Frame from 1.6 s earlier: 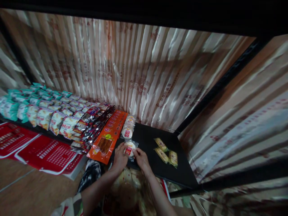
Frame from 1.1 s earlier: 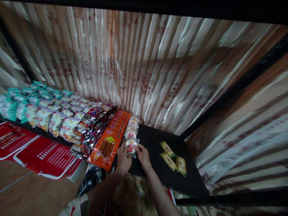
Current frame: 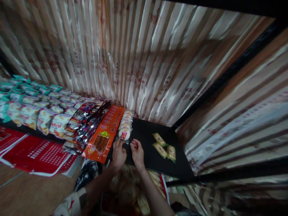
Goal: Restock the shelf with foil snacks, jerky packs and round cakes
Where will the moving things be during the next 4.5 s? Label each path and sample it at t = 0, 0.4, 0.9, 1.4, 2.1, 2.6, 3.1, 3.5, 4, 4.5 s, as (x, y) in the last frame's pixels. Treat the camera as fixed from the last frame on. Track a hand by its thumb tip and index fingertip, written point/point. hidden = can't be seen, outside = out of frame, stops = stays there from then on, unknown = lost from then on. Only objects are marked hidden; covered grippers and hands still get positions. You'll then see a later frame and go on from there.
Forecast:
wrapped round white cake with red label: hidden hidden (128, 191) (140, 184) (134, 166) (125, 143) (124, 140) stops
wrapped round white cake with red label: hidden hidden hidden hidden hidden hidden hidden hidden (125, 196) (138, 196)
left hand: (121, 150)/(126, 143) (126, 186)/(130, 184) (122, 196)/(123, 194) (130, 186)/(131, 180) (130, 162)/(131, 160) (121, 152)/(124, 145) (121, 149)/(124, 142) (121, 156)/(125, 151) (119, 198)/(119, 188) (130, 203)/(136, 196)
right hand: (132, 144)/(133, 141) (134, 182)/(131, 181) (133, 197)/(131, 194) (145, 191)/(142, 187) (137, 168)/(138, 163) (127, 144)/(128, 144) (126, 142)/(127, 141) (130, 155)/(130, 153) (129, 196)/(128, 189) unknown

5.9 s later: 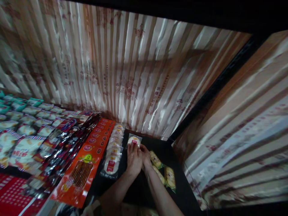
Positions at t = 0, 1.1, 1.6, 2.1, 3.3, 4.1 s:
wrapped round white cake with red label: (134, 142) (129, 133) stops
wrapped round white cake with red label: hidden hidden hidden hidden outside (133, 190)
left hand: (138, 150)/(137, 145) (134, 143)/(137, 140) (140, 206)/(143, 194) outside outside/(120, 215) (125, 197)/(124, 185)
right hand: (138, 147)/(136, 145) (135, 141)/(135, 138) (142, 200)/(136, 190) outside outside/(132, 215) (140, 194)/(139, 187)

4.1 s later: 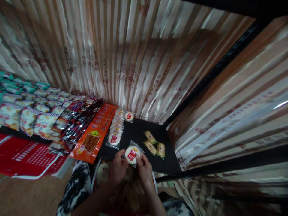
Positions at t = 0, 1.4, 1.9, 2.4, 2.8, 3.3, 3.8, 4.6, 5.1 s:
wrapped round white cake with red label: (132, 154) (129, 120) stops
wrapped round white cake with red label: hidden hidden hidden hidden hidden hidden (122, 173) (131, 149) (131, 131)
left hand: (126, 158)/(125, 152) (133, 127)/(132, 123) (134, 129)/(135, 125) (123, 179)/(128, 169) (97, 176)/(104, 166) (104, 180)/(110, 175) (117, 172)/(119, 160) (129, 158)/(131, 147) (130, 144)/(132, 134)
right hand: (137, 156)/(137, 153) (133, 120)/(133, 120) (130, 128)/(128, 126) (129, 167)/(124, 162) (110, 184)/(106, 172) (111, 185)/(106, 176) (128, 179)/(125, 175) (135, 154)/(135, 152) (135, 134)/(134, 133)

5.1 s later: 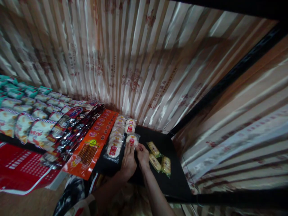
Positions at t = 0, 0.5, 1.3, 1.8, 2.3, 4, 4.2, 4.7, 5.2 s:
wrapped round white cake with red label: (132, 142) (130, 133) stops
wrapped round white cake with red label: hidden hidden hidden hidden hidden outside (125, 206) (135, 161) (131, 144)
left hand: (130, 157)/(133, 144) (132, 146)/(132, 137) (125, 206)/(131, 193) (115, 188)/(118, 179) (122, 188)/(121, 184) outside (118, 206)/(122, 198) (130, 173)/(134, 160) (131, 155)/(132, 146)
right hand: (136, 145)/(135, 144) (134, 137)/(134, 136) (130, 193)/(125, 185) (127, 191)/(125, 188) (124, 190)/(120, 187) outside (131, 215)/(129, 203) (138, 166)/(138, 164) (135, 146)/(134, 145)

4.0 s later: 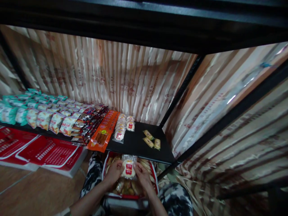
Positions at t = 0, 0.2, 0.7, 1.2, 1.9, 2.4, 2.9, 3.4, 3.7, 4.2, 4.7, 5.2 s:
wrapped round white cake with red label: (129, 168) (131, 162) (135, 140) (132, 132) (131, 131) stops
wrapped round white cake with red label: hidden hidden hidden hidden hidden hidden hidden hidden (127, 168) (128, 165) (134, 155) (133, 138)
left hand: (125, 167)/(125, 167) (126, 160)/(128, 158) (132, 145)/(135, 139) (132, 138)/(133, 133) (132, 139)/(131, 132) (133, 153)/(137, 154) (127, 165)/(128, 159) (124, 171)/(128, 166) (124, 178)/(128, 174) (125, 158)/(127, 161) (128, 153)/(129, 146) (131, 150)/(132, 142)
right hand: (134, 166)/(132, 165) (135, 163)/(133, 161) (138, 141)/(137, 142) (135, 132)/(134, 133) (134, 130)/(135, 130) (137, 147)/(136, 146) (131, 165)/(129, 160) unknown

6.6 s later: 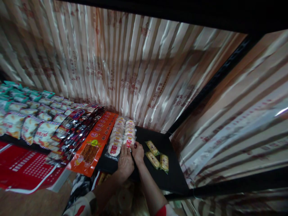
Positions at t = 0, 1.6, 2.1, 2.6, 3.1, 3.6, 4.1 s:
wrapped round white cake with red label: hidden hidden hidden (124, 197) (122, 200) (118, 200) (131, 167)
left hand: (130, 160)/(129, 147) (138, 193)/(140, 188) (129, 189)/(134, 189) (120, 211)/(125, 211) (113, 186)/(114, 190) (115, 184)/(116, 189) (121, 183)/(128, 174)
right hand: (132, 145)/(133, 143) (143, 184)/(142, 185) (138, 191)/(133, 187) (132, 207)/(127, 199) (127, 204)/(125, 195) (124, 205)/(123, 193) (134, 173)/(133, 170)

